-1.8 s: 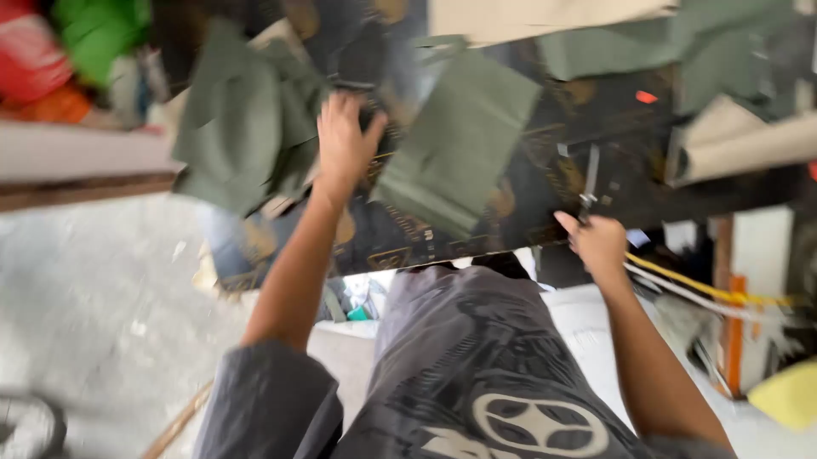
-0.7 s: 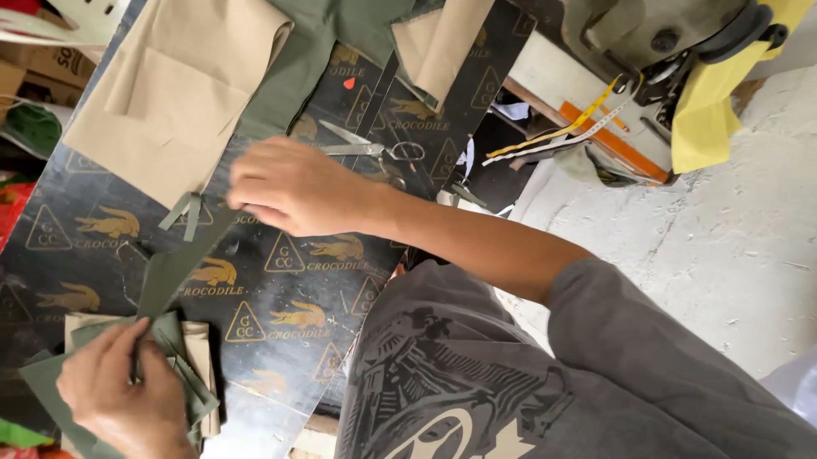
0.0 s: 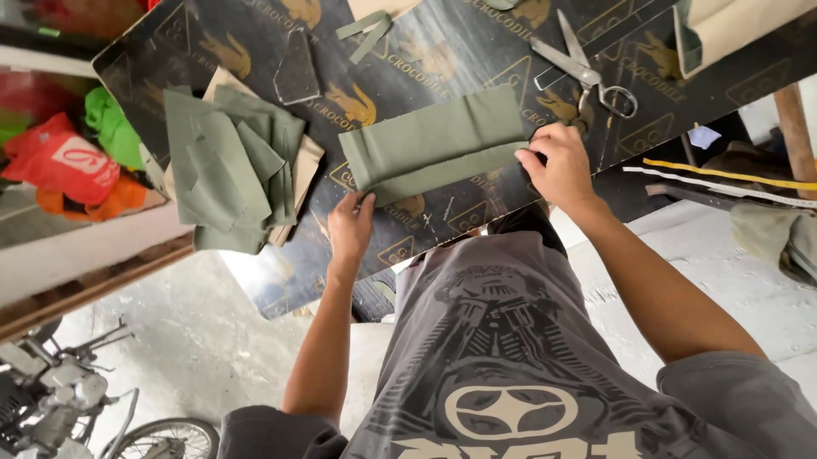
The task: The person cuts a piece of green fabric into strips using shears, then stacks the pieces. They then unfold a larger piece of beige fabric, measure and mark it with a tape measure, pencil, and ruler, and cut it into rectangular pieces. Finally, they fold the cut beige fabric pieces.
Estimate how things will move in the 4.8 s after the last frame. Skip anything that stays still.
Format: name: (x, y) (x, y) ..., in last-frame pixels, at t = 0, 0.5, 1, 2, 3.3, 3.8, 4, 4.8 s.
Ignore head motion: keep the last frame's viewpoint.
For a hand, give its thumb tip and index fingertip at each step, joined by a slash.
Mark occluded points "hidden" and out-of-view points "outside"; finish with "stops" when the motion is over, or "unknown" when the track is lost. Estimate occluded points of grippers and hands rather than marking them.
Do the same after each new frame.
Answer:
metal tailor shears: (588, 78) (588, 78) (588, 78) (588, 78) (599, 92) (555, 204) (555, 196) (519, 190)
rectangular green fabric piece: (437, 144) (436, 143) (425, 143) (433, 134) (433, 119) (440, 124) (441, 129) (431, 122)
left hand: (372, 196)/(367, 196) (374, 191)/(366, 195) (437, 185)/(417, 157) (419, 167)/(412, 152) (449, 174)/(428, 152) (504, 190)/(433, 157) stops
right hand: (519, 152)/(532, 152) (512, 143)/(535, 151) (447, 209)/(441, 163) (504, 150)/(513, 136) (613, 137)/(603, 126) (575, 225)/(598, 235) (564, 212)/(575, 213) (526, 224)/(558, 212)

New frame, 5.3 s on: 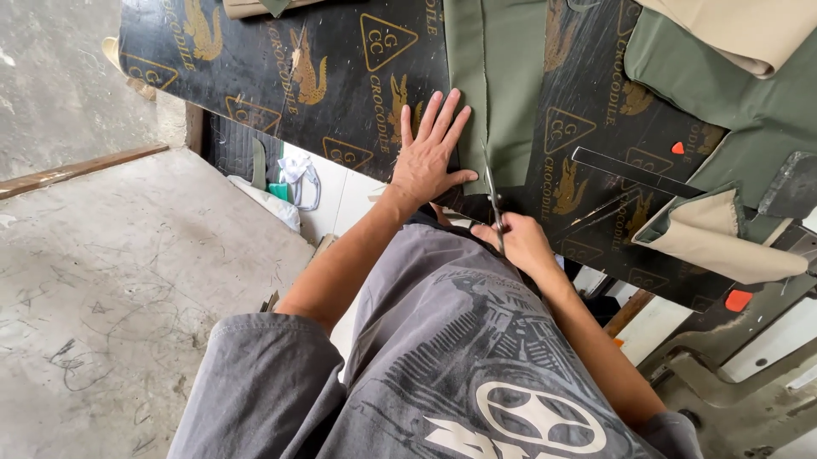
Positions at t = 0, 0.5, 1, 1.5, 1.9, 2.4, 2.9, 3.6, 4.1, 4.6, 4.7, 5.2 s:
metal tailor shears: (494, 200) (489, 177) (488, 154) (485, 120) (491, 121) (512, 70) (513, 68) (530, 227) (392, 244) (352, 233) (350, 232) (355, 195)
rectangular green fabric piece: (495, 83) (500, 80) (500, 78) (498, 74) (504, 78) (485, 109) (488, 109) (484, 172) stops
narrow green fabric strip: hidden hidden hidden hidden hidden hidden hidden (432, 130) (393, 96) (396, 100) (397, 99) (384, 102)
left hand: (476, 179)/(469, 108) (474, 181)/(467, 107) (469, 179)/(467, 105) (471, 174)/(466, 107) (471, 81)/(465, 17) (456, 102)/(489, 9) (457, 107)/(492, 14) (439, 130)/(442, 118) (407, 77)/(395, 55) (377, 137)/(394, 100) (376, 134)/(393, 99) (368, 139)/(383, 104)
right hand: (472, 229)/(492, 237) (462, 204)/(484, 221) (460, 180)/(481, 203) (458, 148)/(479, 172) (476, 149)/(490, 171) (517, 125)/(562, 100) (518, 121)/(566, 95) (505, 259)/(517, 265) (372, 254)/(362, 283) (344, 254)/(330, 256) (342, 254)/(328, 255) (358, 211)/(339, 221)

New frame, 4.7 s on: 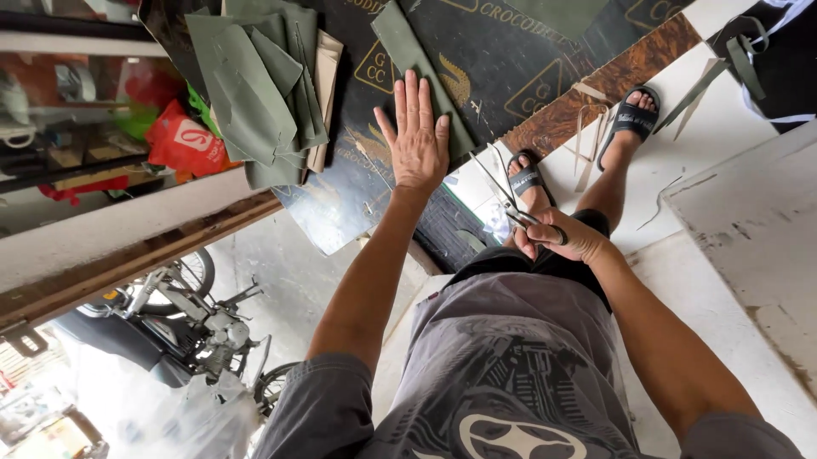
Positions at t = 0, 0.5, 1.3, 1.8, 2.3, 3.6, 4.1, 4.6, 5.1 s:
metal tailor shears: (511, 208) (490, 178) (473, 164) (468, 152) (460, 122) outside stops
narrow green fabric strip: (423, 77) (422, 92) (432, 120) (446, 137) (451, 140) (254, 74) hidden hidden hidden
bunch of cut green fabric pieces: (255, 89) (255, 89) (255, 89) (255, 89) (255, 89) (257, 72) (296, 64) (264, 58) (303, 30)
left hand: (442, 117)/(422, 80) (446, 129)/(422, 94) (465, 166)/(444, 129) (443, 135)/(426, 101) (451, 145)/(430, 110) (276, 92)/(258, 92) (235, 51)/(259, 49) (245, 88)/(237, 80) (254, 84)/(290, 61)
right hand: (527, 233)/(526, 248) (510, 187)/(510, 213) (483, 176)/(490, 200) (490, 159)/(472, 192) (466, 139)/(486, 174) outside (334, 69)/(345, 32) (232, 76)/(237, 39) (347, 62)/(361, 50)

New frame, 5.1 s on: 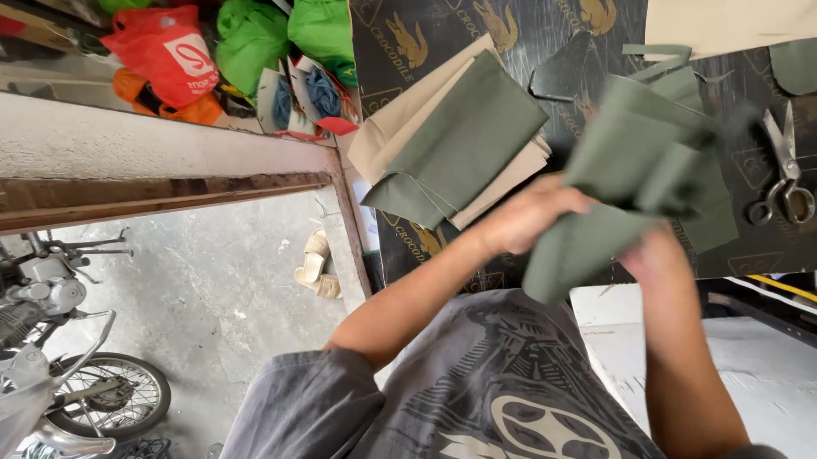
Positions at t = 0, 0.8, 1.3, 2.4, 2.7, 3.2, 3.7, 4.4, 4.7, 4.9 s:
bunch of cut green fabric pieces: (625, 185) (634, 201) (653, 228) (758, 271) (814, 288) (806, 258) (720, 223) hidden hidden hidden
folded green fabric panel: (462, 140) (462, 140) (481, 145) (779, 170) (553, 202) (519, 194) (453, 211) (513, 190) (505, 206) (503, 206)
left hand: (592, 207)/(600, 196) (432, 111)/(437, 113) (443, 128)/(430, 112) (641, 184)/(675, 195) (464, 251)/(500, 219) (578, 232)/(571, 227) (357, 214)/(356, 219) (552, 233)/(535, 212) (477, 213)/(446, 196) (481, 216)/(462, 209)
right hand: (595, 202)/(596, 194) (632, 218)/(647, 206) (652, 235)/(673, 223) (763, 286)/(767, 278) outside (808, 276)/outside (711, 265)/(725, 223) (588, 215)/(590, 221) (529, 221)/(547, 228) (542, 226)/(541, 228)

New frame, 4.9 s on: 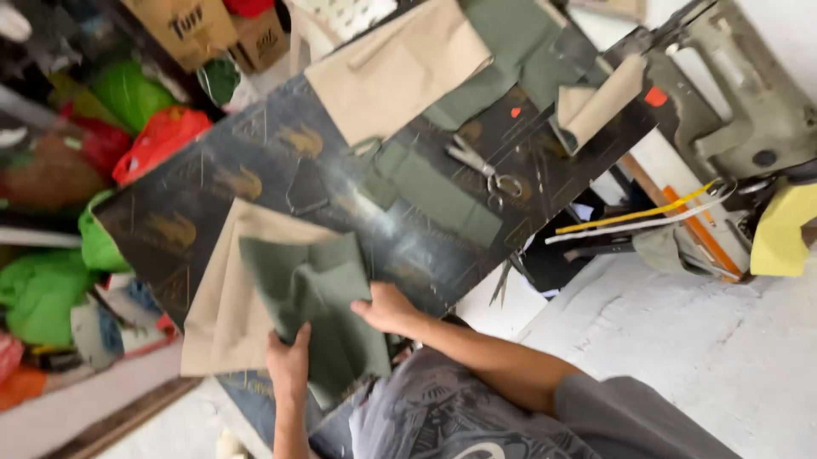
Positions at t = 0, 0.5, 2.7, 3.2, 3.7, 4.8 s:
rectangular green fabric piece: (434, 194) (434, 194) (434, 194) (431, 184) (440, 184) (629, 260)
folded green fabric panel: (319, 306) (402, 205) hidden hidden hidden hidden
stack of folded beige fabric: (236, 293) (236, 293) (262, 295) (197, 256) (192, 265) (192, 265)
left hand: (305, 326)/(292, 328) (446, 249)/(425, 229) (351, 245)/(322, 251) (284, 245)/(245, 234) (403, 198)/(378, 175) (566, 121)/(554, 101)
right hand: (353, 304)/(360, 303) (406, 222)/(408, 233) unknown

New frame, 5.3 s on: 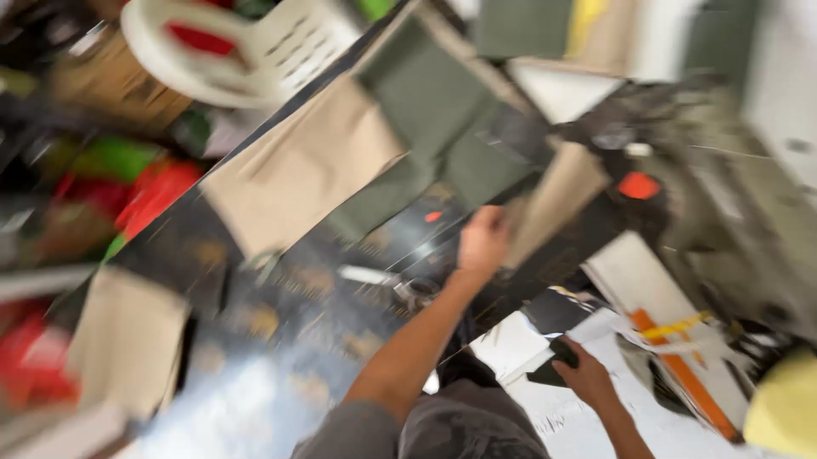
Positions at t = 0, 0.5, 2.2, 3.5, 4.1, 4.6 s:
rectangular green fabric piece: (554, 365) (524, 327) hidden hidden hidden hidden
large beige fabric sheet: (304, 163) (308, 164) (128, 445) (284, 357) (286, 384) (295, 354)
left hand: (509, 224)/(512, 216) (366, 177)/(355, 165) outside (343, 349)/(317, 332) outside outside
right hand: (551, 363)/(567, 334) (536, 335)/(541, 317) (403, 252)/(402, 241) (385, 209)/(377, 175) (470, 368)/(444, 366) (430, 294)/(446, 301)

